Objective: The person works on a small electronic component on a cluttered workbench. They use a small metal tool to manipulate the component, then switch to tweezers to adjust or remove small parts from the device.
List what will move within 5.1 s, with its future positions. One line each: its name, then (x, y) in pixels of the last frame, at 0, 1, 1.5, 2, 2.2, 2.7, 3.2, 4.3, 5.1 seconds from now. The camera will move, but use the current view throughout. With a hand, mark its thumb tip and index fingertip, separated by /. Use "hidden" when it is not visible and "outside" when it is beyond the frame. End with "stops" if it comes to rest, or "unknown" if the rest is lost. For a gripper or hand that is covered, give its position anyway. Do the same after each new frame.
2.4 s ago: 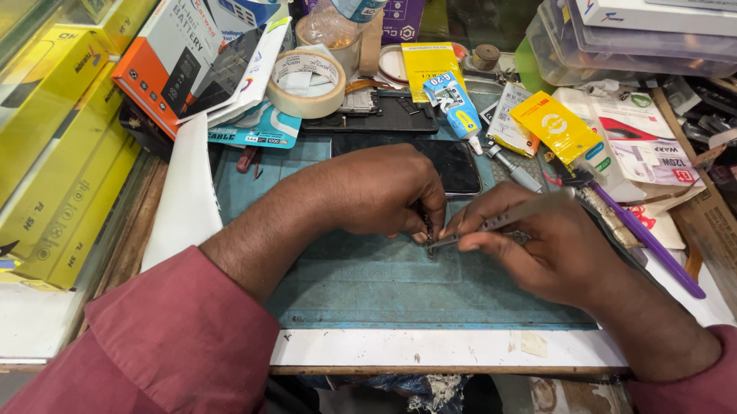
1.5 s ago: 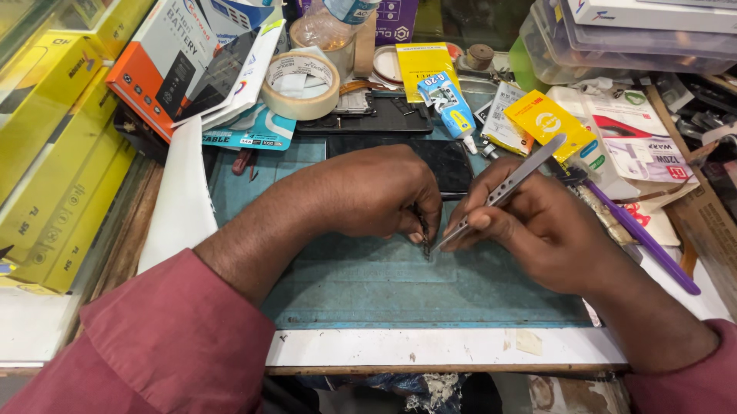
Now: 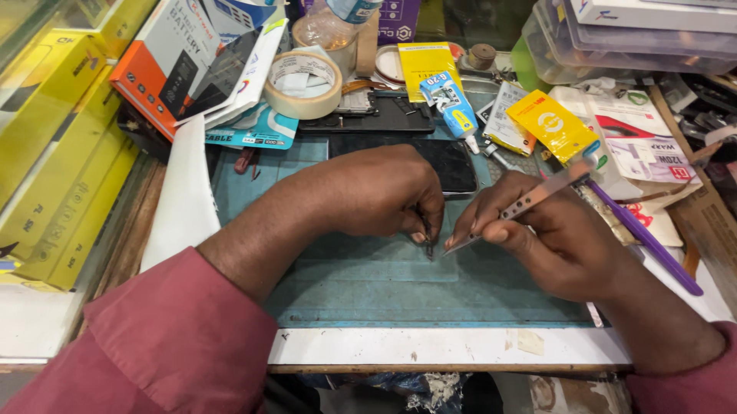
metal tweezers with perforated handle: (518, 207) (502, 229) (499, 253) (506, 195) (504, 212) (499, 249) (490, 198) (629, 158) (605, 173)
small dark circuit board: (427, 236) (426, 235) (427, 234) (426, 233) (425, 235) (427, 235) (427, 236) (446, 179) (459, 183)
left hand: (418, 239)/(433, 234) (418, 238)/(434, 237) (417, 238)/(432, 236) (416, 238)/(431, 237) (416, 241)/(433, 239) (416, 237)/(432, 236) (419, 240)/(431, 234) (450, 192)/(443, 177) (458, 195)/(442, 175)
right hand: (486, 233)/(479, 233) (465, 255)/(462, 242) (462, 270)/(461, 257) (479, 226)/(471, 217) (474, 239)/(468, 232) (462, 268)/(463, 256) (467, 227)/(459, 232) (575, 163)/(581, 153) (552, 176)/(568, 170)

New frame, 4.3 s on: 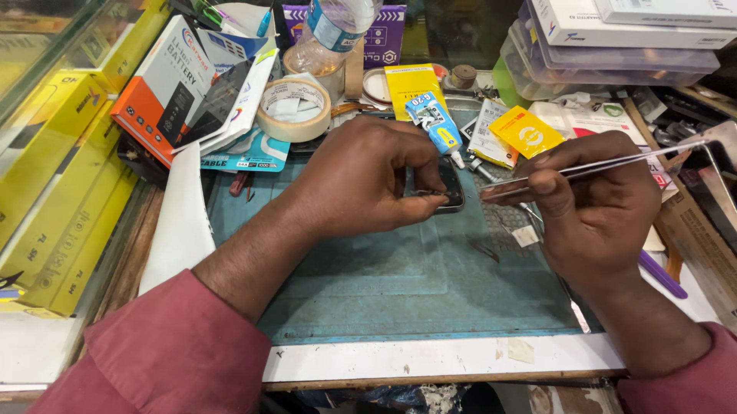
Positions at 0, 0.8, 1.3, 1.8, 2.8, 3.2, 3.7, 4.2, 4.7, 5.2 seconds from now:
metal tweezers with perforated handle: (593, 168) (574, 181) (521, 183) hidden hidden hidden hidden hidden hidden hidden
small dark circuit board: (428, 193) (440, 197) (426, 196) (424, 243) (420, 256) (420, 256) (420, 255) (416, 256) (417, 262) (420, 263)
left hand: (433, 205)/(426, 191) (440, 208)/(424, 190) (433, 212)/(433, 197) (419, 259)/(418, 240) (408, 275)/(418, 249) (406, 268)/(410, 252) (402, 265)/(410, 248) (397, 274)/(408, 250) (398, 277)/(391, 253) (398, 279)/(393, 254)
right hand: (545, 174)/(551, 165) (526, 187)/(541, 180) (491, 194)/(523, 186) (510, 198)/(521, 152) (499, 220)/(502, 208) (513, 225)/(515, 217) (502, 229)/(509, 218) (459, 262)/(449, 238) (455, 270)/(466, 261) (453, 275)/(465, 264)

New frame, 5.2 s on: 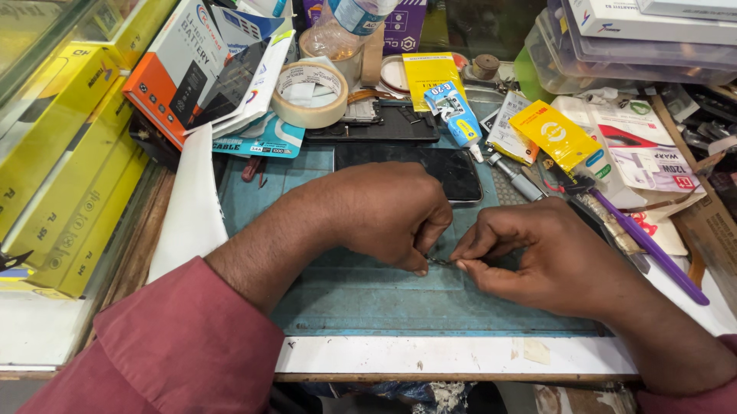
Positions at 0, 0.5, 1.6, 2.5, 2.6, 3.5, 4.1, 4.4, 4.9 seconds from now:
small dark circuit board: (436, 261) (438, 260) (453, 227) (471, 204) (477, 197) (464, 193) (463, 194) (464, 197) (486, 190)
left hand: (413, 277)/(409, 251) (418, 274)/(408, 247) (437, 240)/(417, 219) (459, 213)/(445, 196) (468, 207)/(449, 192) (462, 204)/(448, 185) (459, 205)/(443, 187) (457, 206)/(443, 189) (479, 206)/(459, 192)
right hand: (470, 275)/(483, 264) (460, 275)/(468, 264) (476, 238)/(482, 232) (492, 212)/(497, 204) (501, 202)/(508, 194) (502, 214)/(520, 208) (501, 214)/(520, 209) (496, 218)/(507, 209) (526, 197)/(543, 193)

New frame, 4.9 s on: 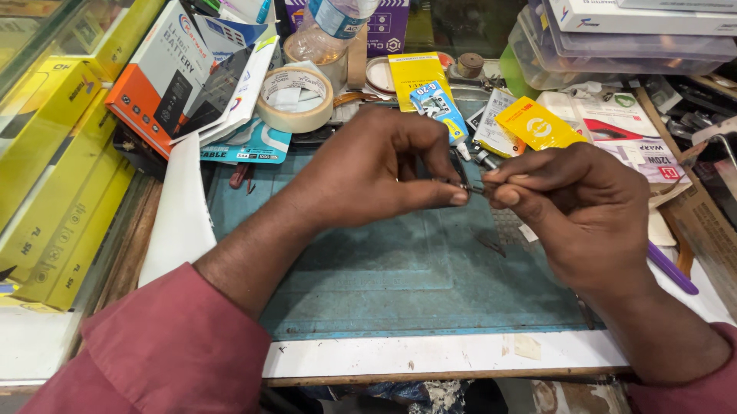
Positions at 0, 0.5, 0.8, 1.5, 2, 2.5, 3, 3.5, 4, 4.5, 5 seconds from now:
small dark circuit board: (469, 187) (453, 185) (451, 186) (459, 178) (463, 178) (459, 178) (460, 181) (456, 182) (455, 184) (458, 179) (462, 176)
left hand: (461, 203)/(441, 190) (452, 201)/(449, 180) (454, 205)/(450, 183) (469, 200)/(455, 188) (469, 196)/(459, 184) (462, 199)/(462, 181) (465, 203)/(460, 187) (462, 202)/(461, 186) (456, 202)/(458, 186) (468, 201)/(460, 189) (469, 197)/(471, 179)
right hand: (508, 192)/(525, 188) (497, 203)/(520, 196) (488, 206)/(509, 202) (510, 195)/(528, 193) (533, 188)/(550, 183) (508, 198)/(530, 191) (502, 201)/(530, 200) (506, 203)/(534, 199) (495, 204)/(517, 200) (512, 198)/(527, 189) (516, 194)/(536, 193)

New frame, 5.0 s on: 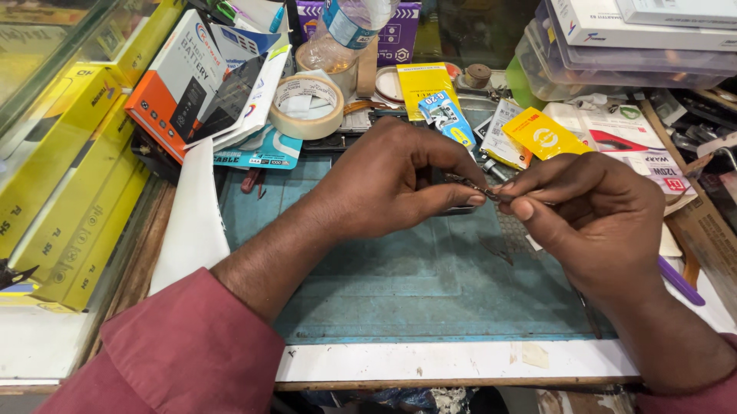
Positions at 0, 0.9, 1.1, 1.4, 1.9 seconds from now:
right hand: (523, 202)/(543, 202) (511, 211)/(532, 205) (514, 210)/(535, 204) (508, 214)/(528, 210) (504, 211)/(516, 204)

